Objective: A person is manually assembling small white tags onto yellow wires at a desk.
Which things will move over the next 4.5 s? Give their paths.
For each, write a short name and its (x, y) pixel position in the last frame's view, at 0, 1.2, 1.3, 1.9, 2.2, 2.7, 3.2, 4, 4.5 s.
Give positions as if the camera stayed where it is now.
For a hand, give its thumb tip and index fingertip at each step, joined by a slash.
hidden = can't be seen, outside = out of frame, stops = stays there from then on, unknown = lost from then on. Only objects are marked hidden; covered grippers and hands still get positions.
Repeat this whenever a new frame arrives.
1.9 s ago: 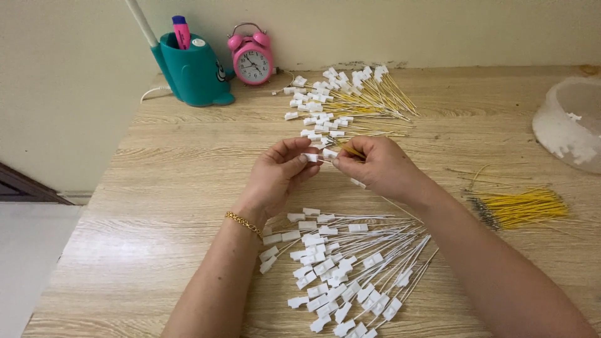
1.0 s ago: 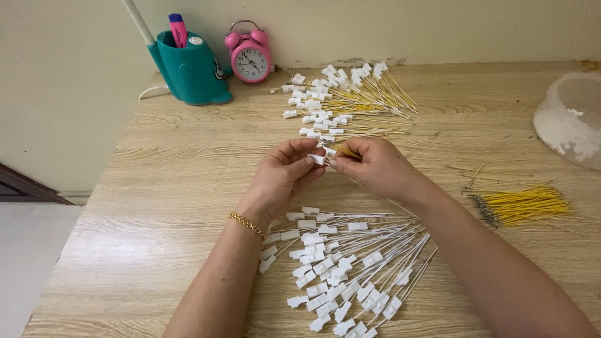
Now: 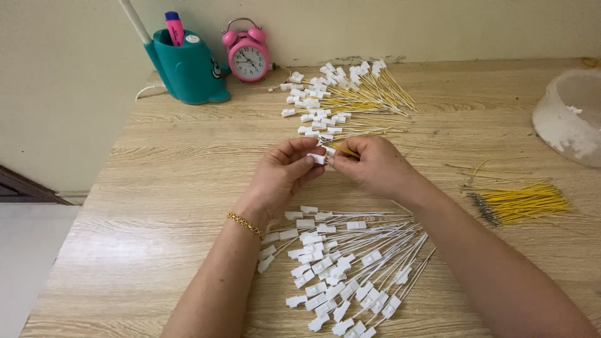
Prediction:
white connector with white wire: (316, 159) (318, 156) (318, 155) (318, 155) (319, 155) (333, 134) (325, 136) stops
white connector with white wire: (356, 179) (356, 179) (356, 179) (356, 179) (356, 179) (356, 179) (341, 169) (316, 152) (318, 152)
small bunch of yellow wires: (346, 151) (342, 151) (342, 150) (339, 147) (338, 147) (360, 123) (350, 135) (343, 146) (346, 146)
left hand: (313, 160)/(315, 140) (312, 156)/(312, 141) (313, 155)/(312, 140) (312, 156)/(310, 139) (314, 156)/(314, 140) (339, 171)/(340, 155) (339, 186)/(351, 185) (319, 151)/(318, 150) (318, 150)/(318, 153)
right hand: (333, 165)/(337, 167) (335, 162)/(333, 164) (334, 161)/(333, 162) (336, 160)/(333, 158) (335, 158)/(333, 158) (358, 132)/(354, 133) (343, 134)/(340, 145) (335, 150)/(331, 155) (336, 150)/(333, 155)

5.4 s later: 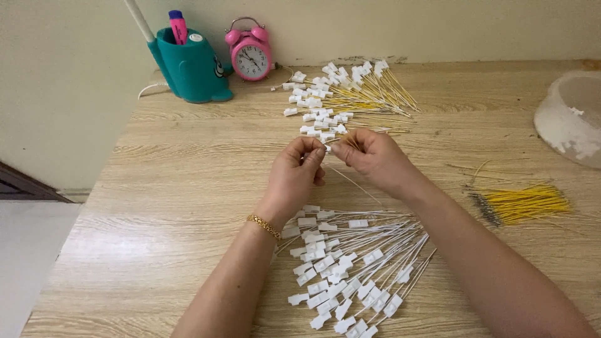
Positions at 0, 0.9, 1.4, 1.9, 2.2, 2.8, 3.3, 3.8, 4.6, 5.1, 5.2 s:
left hand: (319, 150)/(323, 151) (324, 153)/(325, 153) (311, 153)/(316, 139) (314, 153)/(317, 137) (309, 150)/(316, 143) (314, 154)/(315, 142) (314, 155)/(314, 141) (318, 156)/(317, 143) (320, 158)/(318, 144) (320, 158)/(318, 141) (319, 159)/(316, 138)
right hand: (334, 144)/(339, 148) (335, 157)/(333, 154) (338, 159)/(339, 158) (337, 158)/(337, 158) (334, 161)/(333, 159) (339, 160)/(338, 158) (338, 158)/(340, 157) (337, 165)/(339, 163) (339, 159)/(336, 161) (337, 160)/(334, 160) (343, 159)/(339, 159)

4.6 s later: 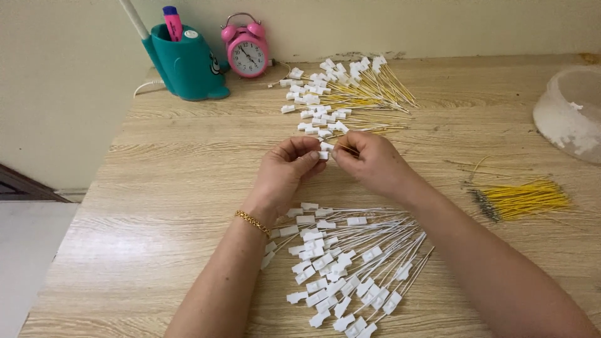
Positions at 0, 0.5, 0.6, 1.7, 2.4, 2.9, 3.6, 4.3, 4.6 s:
white connector with white wire: (323, 155) (324, 156) (325, 153) (315, 141) stops
white connector with white wire: (309, 206) (309, 206) (309, 206) (313, 203) (315, 152) (314, 153) (311, 154) (313, 155) (316, 157)
small bunch of yellow wires: (347, 149) (346, 150) (347, 146) (342, 138) (342, 148) stops
left hand: (318, 155)/(316, 141) (318, 155)/(315, 138) (317, 156)/(314, 135) (312, 208)/(314, 201) (316, 158)/(317, 151) (315, 158)/(316, 156) (303, 151)/(307, 141) (305, 151)/(308, 142) (308, 154)/(309, 144)
right hand: (336, 156)/(334, 159) (335, 158)/(332, 157) (341, 156)/(337, 156) (331, 146)/(333, 145) (323, 156)/(319, 150) (324, 160)/(321, 151) (330, 158)/(330, 156) stops

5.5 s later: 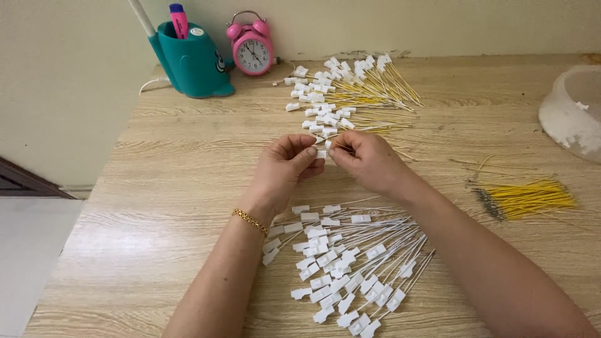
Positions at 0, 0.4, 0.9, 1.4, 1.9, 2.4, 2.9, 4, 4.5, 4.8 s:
white connector with white wire: (320, 154) (318, 149) (329, 144) (329, 144) (329, 144) (329, 144) (329, 144) (329, 144) (329, 144) hidden
white connector with white wire: (300, 209) (300, 209) (303, 204) (309, 165) (310, 153) (312, 153) (313, 152) (318, 152) (318, 155) (320, 145)
small bunch of yellow wires: (344, 148) (343, 144) (346, 134) (342, 135) (335, 140) (332, 150) (333, 150) (333, 151) (329, 154) (337, 145)
left hand: (314, 150)/(313, 141) (317, 159)/(309, 136) (293, 217)/(305, 203) (304, 177)/(310, 164) (310, 157)/(313, 153) (303, 151)/(312, 146) (304, 150)/(312, 144) (311, 150)/(313, 145) (313, 154)/(316, 148) (316, 155)/(313, 137)
right hand: (334, 157)/(330, 156) (336, 154)/(331, 155) (343, 139)/(336, 136) (336, 140)/(334, 140) (328, 145)/(326, 146) (332, 155)/(328, 154) (333, 156)/(329, 157) (334, 160)/(331, 158) (328, 157)/(328, 158) (338, 153)/(334, 152)

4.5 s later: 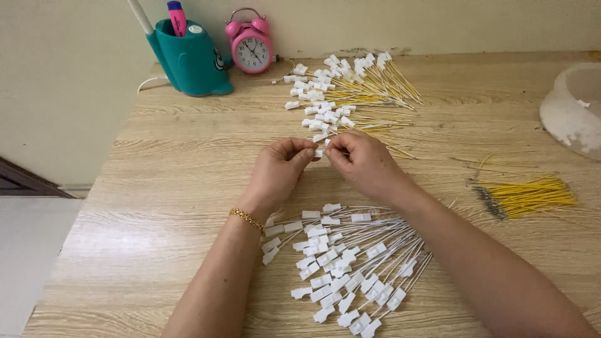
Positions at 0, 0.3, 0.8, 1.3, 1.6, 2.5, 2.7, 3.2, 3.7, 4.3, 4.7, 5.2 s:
white connector with white wire: (318, 153) (320, 143) (333, 140) stops
white connector with white wire: (311, 215) (311, 215) (323, 206) (335, 196) (327, 177) (327, 174) (327, 174) (324, 162) (322, 150) (331, 156) (322, 156) (329, 155)
small bunch of yellow wires: (330, 152) (337, 143) (368, 147) (368, 147) (368, 147) (368, 147) (368, 147) (368, 147) hidden hidden hidden hidden
few loose yellow wires: (494, 165) (494, 165) (494, 165) (482, 163) (484, 164) (485, 165) (484, 167) (478, 134) (348, 153) (363, 150) (371, 140) (372, 144)
left hand: (313, 152)/(316, 146) (316, 153)/(313, 135) (341, 215)/(336, 203) (334, 201)/(333, 204) (334, 184)/(331, 188) (334, 178)/(331, 183) (334, 180)/(332, 184) (328, 170)/(340, 169) (324, 153)/(324, 149) (335, 159)/(338, 153) (322, 162)/(328, 145) (324, 160)/(331, 147)
right hand: (329, 155)/(329, 156) (338, 151)/(334, 150) (377, 148)/(374, 140) (486, 160)/(474, 159) (485, 160)/(481, 161) (486, 166)/(474, 160) (484, 171)/(479, 169) (477, 135)/(479, 140) (352, 155)/(344, 158) (347, 157)/(346, 158) (353, 152)/(352, 153) (354, 153)/(352, 153)

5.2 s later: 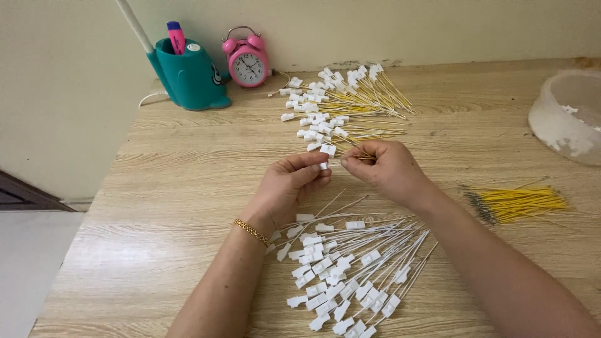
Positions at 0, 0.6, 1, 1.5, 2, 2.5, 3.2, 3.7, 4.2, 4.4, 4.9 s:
white connector with white wire: (304, 217) (304, 217) (304, 217) (304, 217) (304, 217) (304, 217) (304, 217) (309, 214) (314, 168) stops
few loose yellow wires: (362, 154) (358, 157) (357, 158) (356, 160) (355, 160) (351, 163) (365, 135) (371, 132) (347, 166) (347, 162) (351, 165)
left hand: (319, 170)/(325, 157) (324, 170)/(328, 158) (325, 172)/(330, 159) (324, 170)/(328, 158) (320, 169)/(325, 157) (324, 171)/(329, 160) (301, 198)/(303, 181) (307, 220)/(308, 210) (313, 172)/(318, 162) (313, 164)/(318, 157) (308, 154)/(318, 157)
right hand: (347, 163)/(345, 162) (344, 164)/(341, 163) (344, 169)/(343, 168) (343, 168)/(344, 167) (345, 168)/(344, 172) (341, 169)/(340, 171) (368, 137)/(365, 137) (361, 137)/(364, 130) (331, 171)/(328, 170) (333, 159)/(328, 162) (337, 169)/(333, 164)

